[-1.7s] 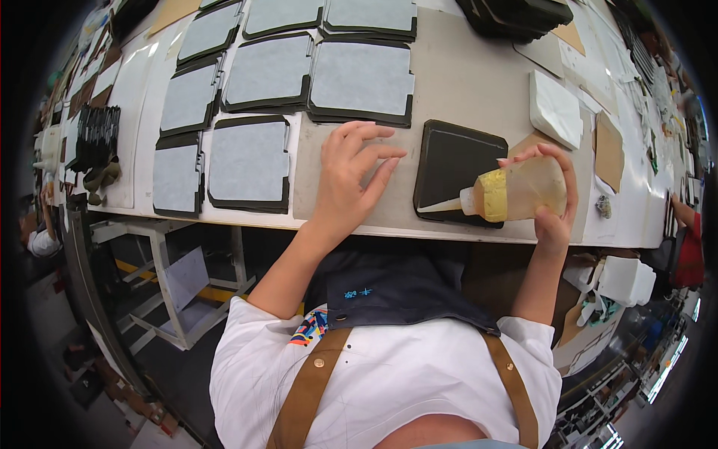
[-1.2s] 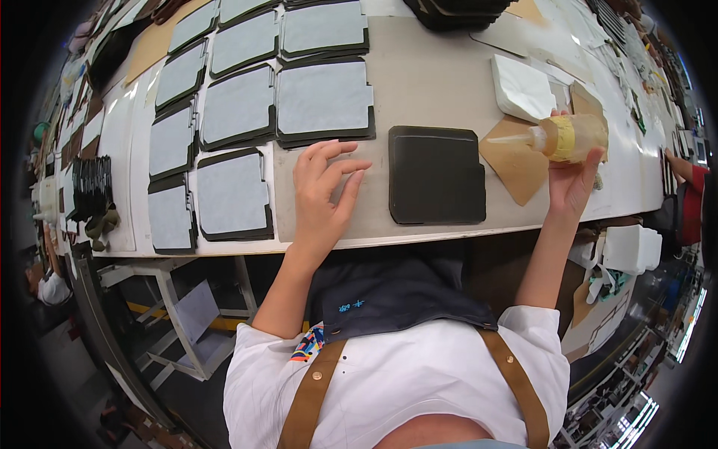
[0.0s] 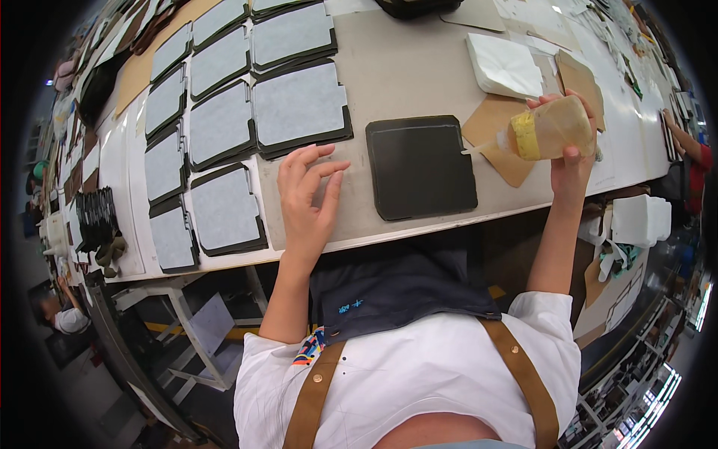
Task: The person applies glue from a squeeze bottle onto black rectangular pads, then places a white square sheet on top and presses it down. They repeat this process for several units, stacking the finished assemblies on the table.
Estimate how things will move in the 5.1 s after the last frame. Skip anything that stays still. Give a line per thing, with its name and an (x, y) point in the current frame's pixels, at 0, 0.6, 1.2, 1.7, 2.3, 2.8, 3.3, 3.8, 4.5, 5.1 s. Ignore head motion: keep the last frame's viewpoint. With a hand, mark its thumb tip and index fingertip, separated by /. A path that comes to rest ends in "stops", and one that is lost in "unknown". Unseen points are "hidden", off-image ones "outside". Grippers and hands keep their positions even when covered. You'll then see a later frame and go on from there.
glue squeeze bottle with yellow band: (545, 130) (551, 148) (546, 158) (559, 187) (534, 258) (517, 263) (464, 269) (580, 179) (571, 159) (571, 159)
white square sheet: (505, 64) (505, 64) (505, 64) (505, 64) (505, 64) (505, 64) (505, 64) (505, 64) (505, 63) (559, 53)
right hand: (570, 148)/(566, 89) (575, 169)/(574, 104) (571, 180)/(568, 111) (589, 209)/(576, 146) (528, 279)/(580, 251) (497, 287)/(567, 260) (437, 304)/(517, 265) (605, 211)/(598, 179) (496, 84)/(500, 80) (592, 84)/(583, 82)

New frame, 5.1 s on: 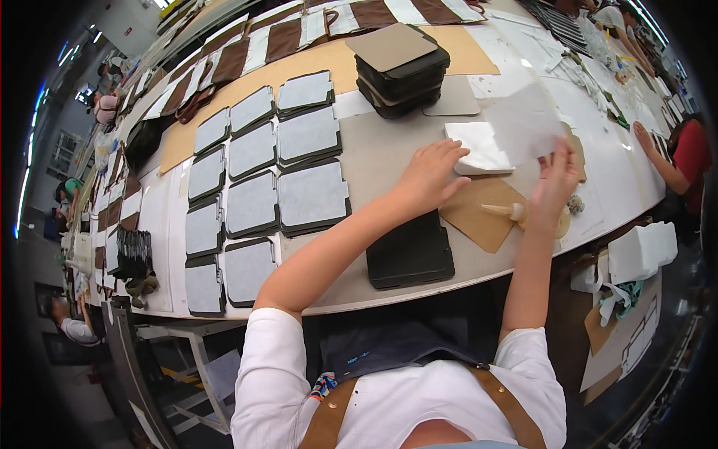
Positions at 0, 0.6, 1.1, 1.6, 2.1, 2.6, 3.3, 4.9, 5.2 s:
white square sheet: (525, 121) (403, 207) (409, 246) (418, 245) (409, 243) stops
left hand: (464, 180)/(466, 151) (382, 193)/(398, 194) (371, 220)/(389, 201) (386, 260)/(381, 226) (386, 264)/(381, 237) (387, 265)/(381, 239) (386, 266)/(382, 240) (396, 263)/(382, 217) (398, 260)/(390, 218)
right hand: (556, 142)/(549, 141) (450, 234)/(465, 203) (443, 235)/(441, 224) (449, 237)/(451, 236) (437, 232)/(448, 232) (438, 231)/(449, 230) (440, 230)/(440, 219) (426, 242)/(431, 204) (412, 259)/(420, 206)

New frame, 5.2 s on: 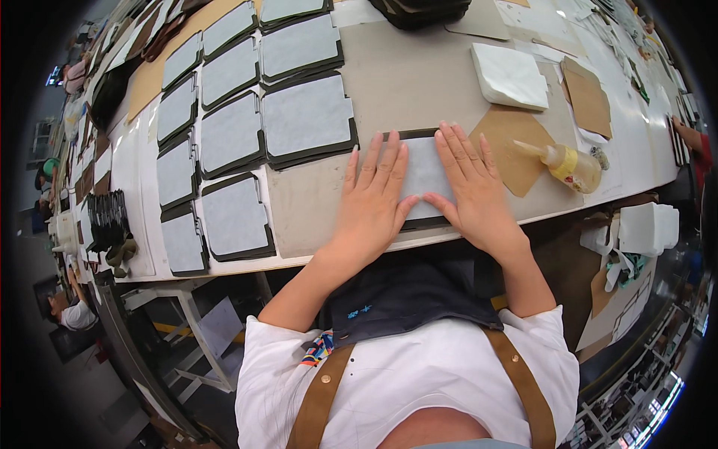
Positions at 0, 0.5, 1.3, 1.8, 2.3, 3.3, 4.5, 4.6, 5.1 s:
glue squeeze bottle with yellow band: (573, 167) (573, 167) (573, 167) (573, 167) (573, 167) (570, 170) (539, 181) stops
black rectangular pad: (420, 178) (420, 178) (422, 177) (420, 194) (302, 15) (296, 5) stops
white square sheet: (420, 177) (420, 177) (422, 176) (421, 192) (303, 16) (295, 4) stops
left hand: (411, 196)/(403, 145) (407, 245)/(414, 192) (362, 209)/(370, 188) (379, 187)/(372, 192) (262, 7)/(264, 11) (337, 99)/(329, 105) (332, 124)/(322, 129) stops
right hand: (428, 195)/(442, 133) (426, 267)/(431, 204) (449, 221)/(456, 214) (436, 248)/(442, 238) (482, 188)/(487, 181) (588, 171)/(596, 159) (545, 198)/(584, 174) stops

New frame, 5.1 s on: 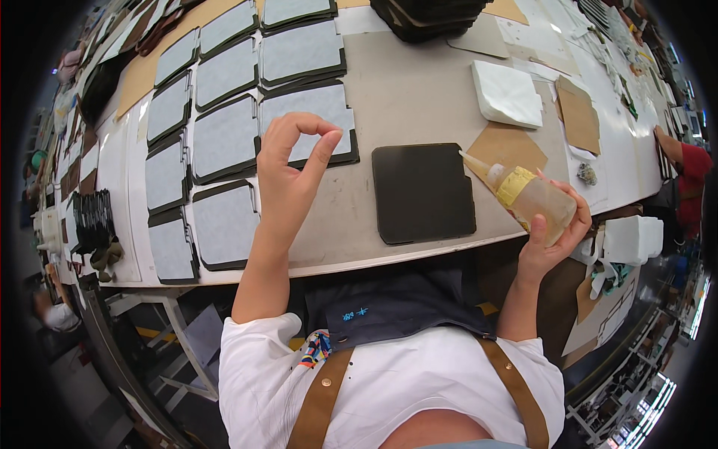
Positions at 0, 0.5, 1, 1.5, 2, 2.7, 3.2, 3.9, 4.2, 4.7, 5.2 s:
glue squeeze bottle with yellow band: (532, 199) (531, 199) (515, 204) (475, 204) (477, 168) (469, 156) (471, 200) (545, 142) (542, 142) (544, 167) (548, 180)
right hand: (539, 216)/(574, 191) (537, 214)/(574, 192) (512, 223)/(562, 196) (462, 228)/(525, 190) (489, 195)/(527, 130) (492, 170)/(497, 105) (501, 215)/(492, 137) (569, 152)/(568, 110) (563, 154)/(566, 110) (566, 184)/(571, 126) (567, 205)/(580, 139)

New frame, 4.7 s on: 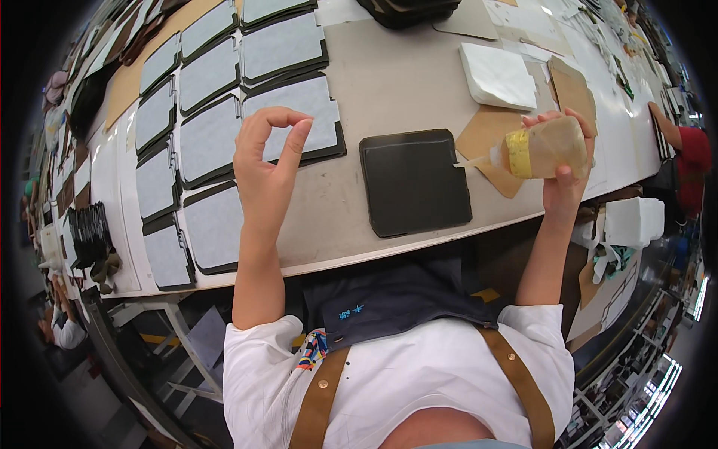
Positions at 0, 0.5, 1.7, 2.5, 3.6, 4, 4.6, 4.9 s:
glue squeeze bottle with yellow band: (540, 150) (546, 164) (544, 193) (526, 269) (517, 236) (560, 167) stops
left hand: (305, 125)/(298, 125) (307, 123)/(299, 127) (301, 122)/(295, 125) (302, 115)/(296, 117) (306, 116)/(299, 116) (310, 119)/(304, 121) (321, 124)/(315, 124) (326, 126)/(319, 128)
right hand: (565, 168)/(566, 106) (566, 189)/(577, 120) (566, 221)/(569, 143) (517, 303)/(569, 260) (556, 278)/(550, 202) (576, 179)/(585, 174) (490, 88)/(493, 89) (514, 68)/(514, 74)

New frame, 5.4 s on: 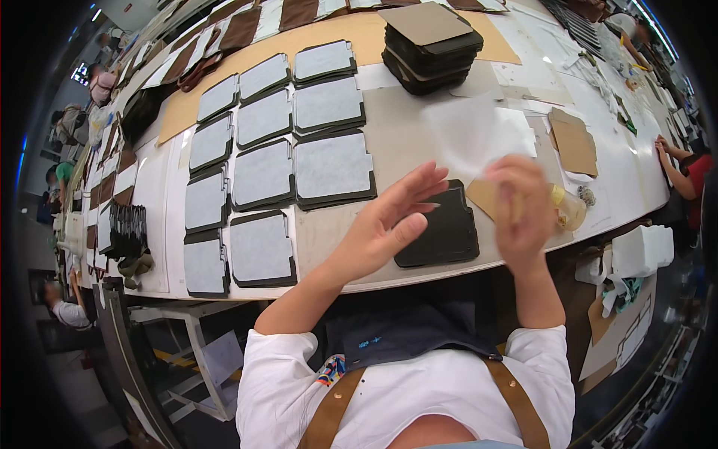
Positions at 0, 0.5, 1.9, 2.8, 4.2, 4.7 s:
white square sheet: (466, 135) (426, 207) (441, 225) (432, 222) stops
left hand: (424, 212)/(436, 171) (404, 204)/(426, 201) (417, 250)/(417, 214) (411, 244)/(405, 214) (399, 246)/(399, 218) (418, 241)/(415, 199)
right hand: (500, 184)/(496, 173) (462, 212)/(484, 173) (471, 217)/(477, 217) (463, 213)/(471, 206) (464, 214)/(465, 204) (463, 215)/(467, 199)

